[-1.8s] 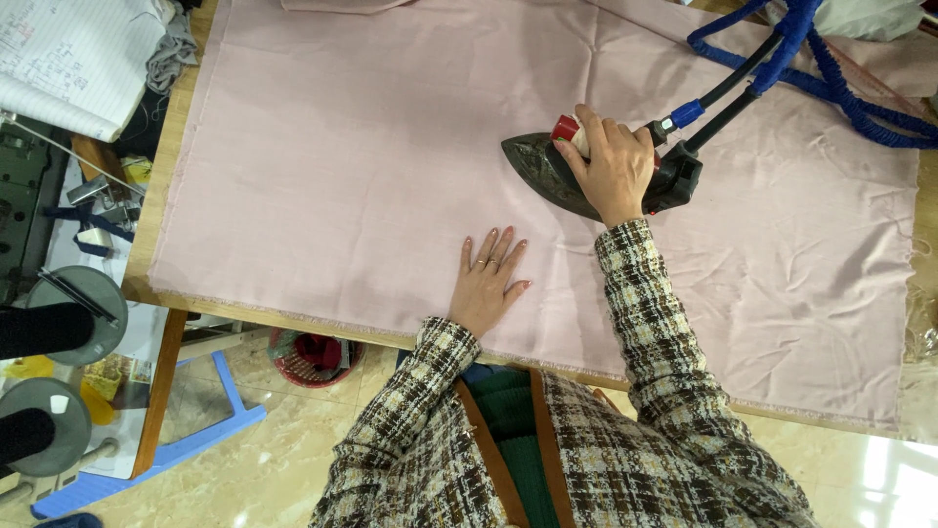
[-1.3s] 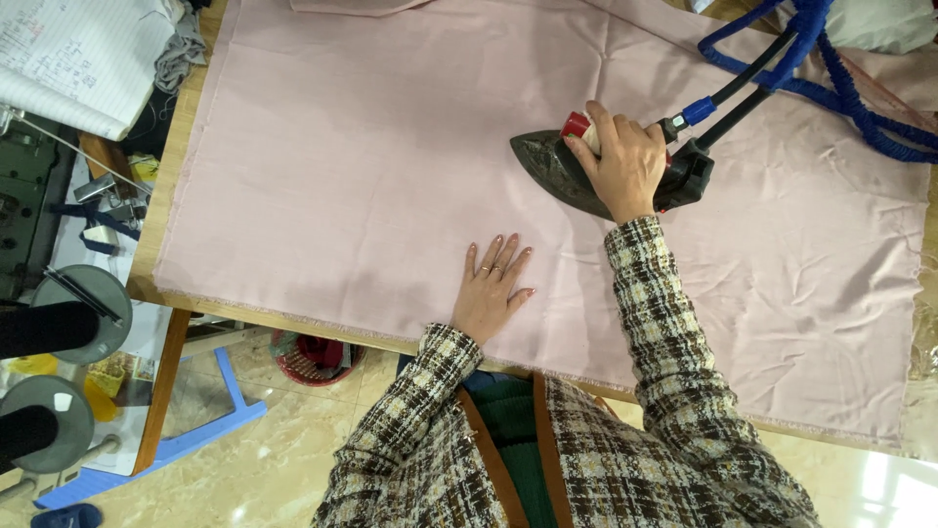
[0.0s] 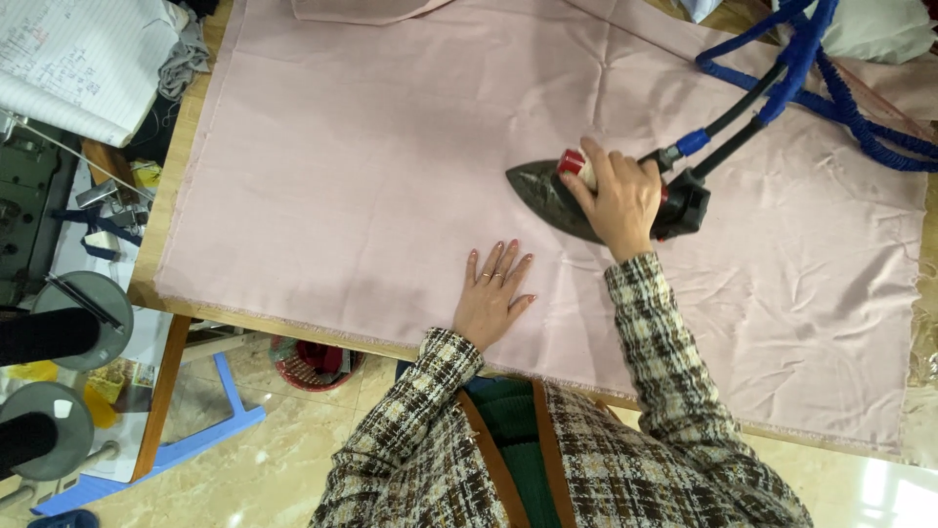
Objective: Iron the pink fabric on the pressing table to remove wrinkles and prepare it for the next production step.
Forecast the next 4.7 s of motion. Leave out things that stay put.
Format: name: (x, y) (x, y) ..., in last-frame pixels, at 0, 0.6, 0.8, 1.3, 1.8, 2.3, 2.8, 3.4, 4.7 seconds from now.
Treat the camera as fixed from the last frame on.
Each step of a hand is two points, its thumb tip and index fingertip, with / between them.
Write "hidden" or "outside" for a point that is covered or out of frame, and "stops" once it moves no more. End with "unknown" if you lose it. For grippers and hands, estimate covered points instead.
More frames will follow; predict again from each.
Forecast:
black steam iron with blue hoses: (607, 199) (602, 227) stops
right hand: (561, 178)/(586, 143) (556, 208)/(580, 174) stops

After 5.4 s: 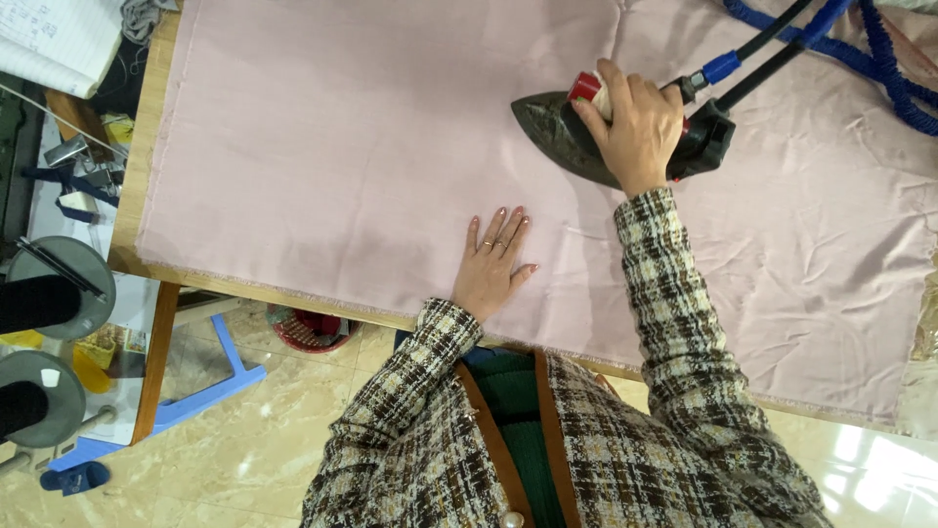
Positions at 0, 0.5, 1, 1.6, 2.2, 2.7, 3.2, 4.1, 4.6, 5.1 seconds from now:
black steam iron with blue hoses: (621, 138) (627, 91) (626, 100) (620, 164) (617, 186) (617, 183) (628, 141) (638, 101) stops
left hand: (537, 267)/(528, 218) (537, 266)/(528, 217) (537, 267)/(528, 218) (540, 266)/(529, 218) (416, 200)/(446, 209) (392, 209)/(443, 201) (392, 208)/(437, 226) (477, 255)/(449, 228) (474, 247)/(454, 224) (475, 245)/(458, 224)
right hand: (572, 99)/(604, 65) (583, 36)/(612, 11) (581, 47)/(612, 18) (569, 136)/(602, 97) (567, 165)/(597, 125) (566, 161)/(597, 122) (582, 104)/(614, 68) (594, 48)/(627, 18) stops

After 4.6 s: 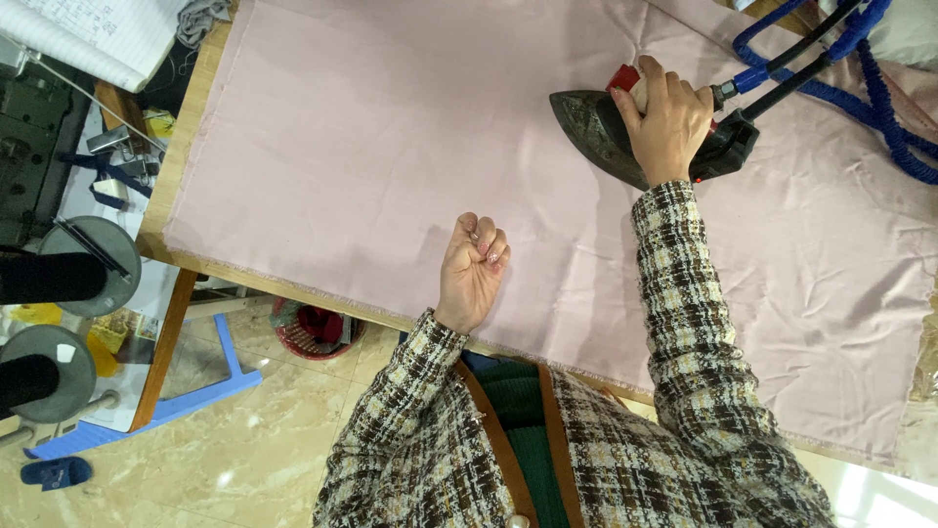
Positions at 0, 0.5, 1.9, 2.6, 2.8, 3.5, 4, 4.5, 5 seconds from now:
black steam iron with blue hoses: (651, 135) (651, 134) (651, 135) (651, 135) (651, 136) (630, 226) (623, 251) (638, 188) (643, 162)
left hand: (489, 259)/(473, 236) (491, 257)/(477, 235) (493, 240)/(472, 255) (542, 286)/(544, 247) (545, 313)/(554, 268) (548, 325)/(547, 312) (552, 346)/(547, 332) (549, 345)/(542, 330) (546, 346)/(536, 331)
right hand: (613, 84)/(644, 60) (613, 84)/(645, 60) (613, 85)/(645, 61) (611, 85)/(642, 60) (612, 86)/(643, 61) (585, 206)/(616, 171) (578, 236)/(604, 198) (594, 154)/(627, 124) (601, 115)/(633, 90)

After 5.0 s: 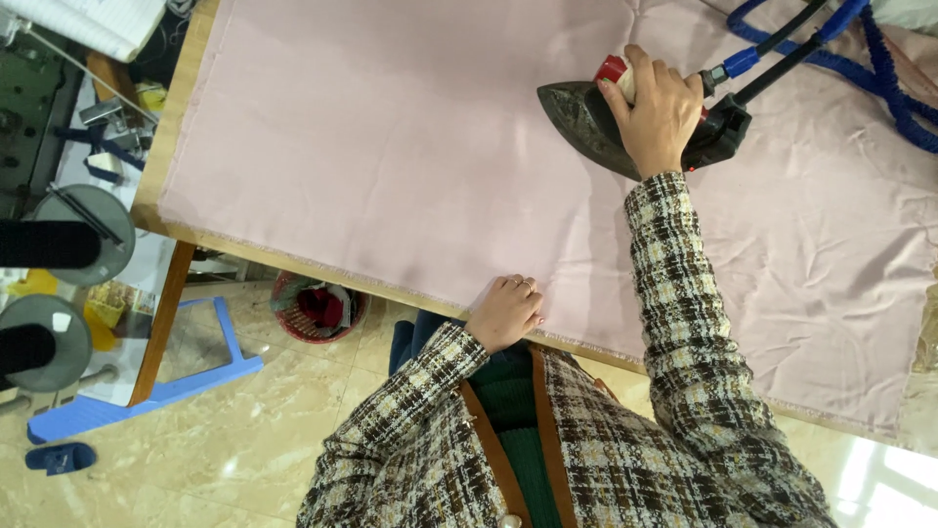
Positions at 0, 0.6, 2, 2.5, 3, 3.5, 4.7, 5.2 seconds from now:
black steam iron with blue hoses: (642, 125) (640, 164) (730, 202) (685, 271) (610, 263) (540, 141) (532, 4) (518, 41)
left hand: (544, 318)/(535, 304) (569, 317)/(561, 299) (598, 369)/(604, 329) (609, 379)/(615, 339) (570, 361)/(579, 331) (492, 330)/(501, 301) (455, 294)/(457, 270) (457, 297)/(458, 274)
right hand: (599, 75)/(631, 49) (591, 130)/(622, 99) (690, 157)/(726, 132) (635, 257)/(660, 222) (558, 252)/(579, 213) (490, 111)/(519, 72) outside outside

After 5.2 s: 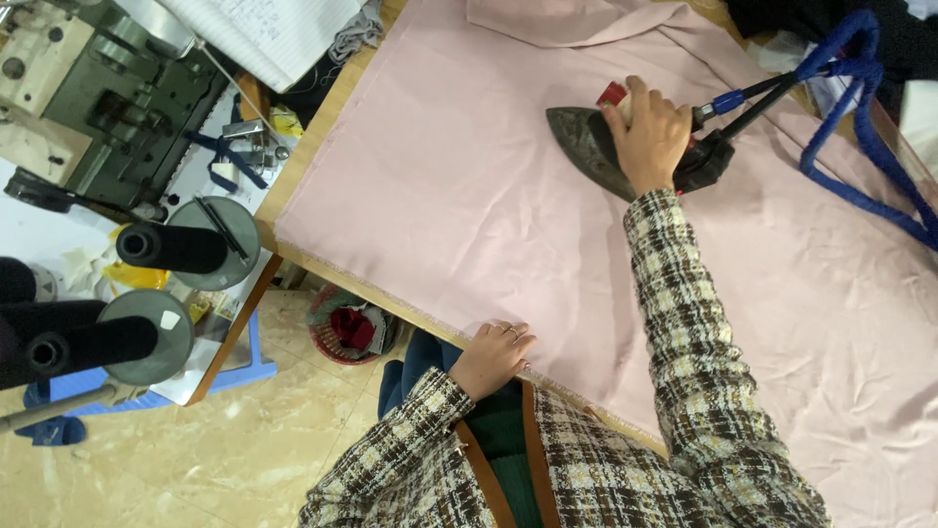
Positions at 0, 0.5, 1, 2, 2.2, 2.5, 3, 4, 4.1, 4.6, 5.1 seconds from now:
black steam iron with blue hoses: (636, 150) (604, 249) (592, 298) (596, 242) stops
right hand: (602, 102)/(633, 80) (560, 227)/(591, 198) (550, 275)/(580, 246) (557, 207)/(591, 184) stops

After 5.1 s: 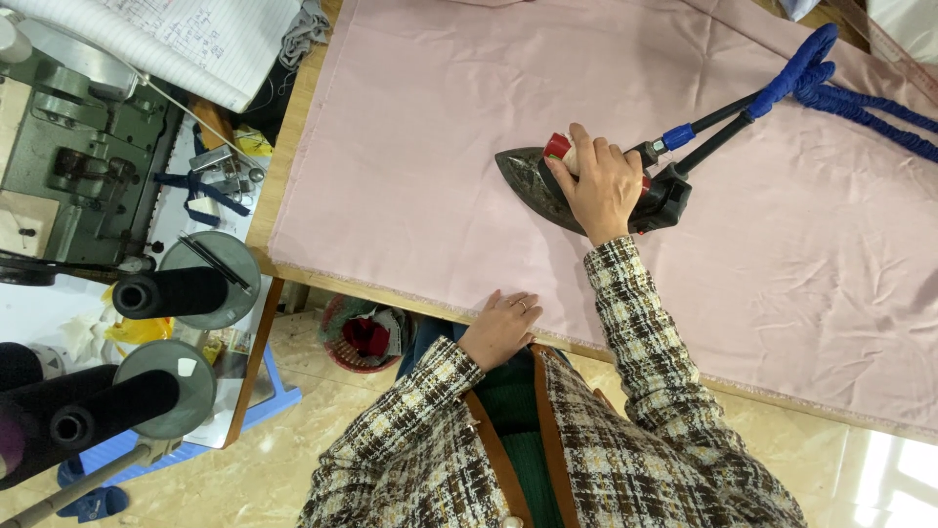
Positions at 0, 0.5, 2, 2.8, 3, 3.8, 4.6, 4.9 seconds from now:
black steam iron with blue hoses: (591, 189) (591, 188) (598, 137) (595, 208) (597, 242) (602, 288) (606, 307) (598, 289)
left hand: (533, 338)/(541, 311) (533, 338)/(540, 311) (536, 341)/(541, 320) (565, 378)/(568, 353) (576, 389)/(577, 362) (581, 396)/(582, 368) (583, 387)/(586, 364) (583, 381)/(586, 358)
right hand: (545, 161)/(575, 129) (544, 160)/(575, 129) (555, 96)/(581, 70) (545, 185)/(570, 152) (544, 227)/(568, 189) (551, 277)/(571, 239) (556, 299)/(576, 272) (547, 285)/(565, 254)

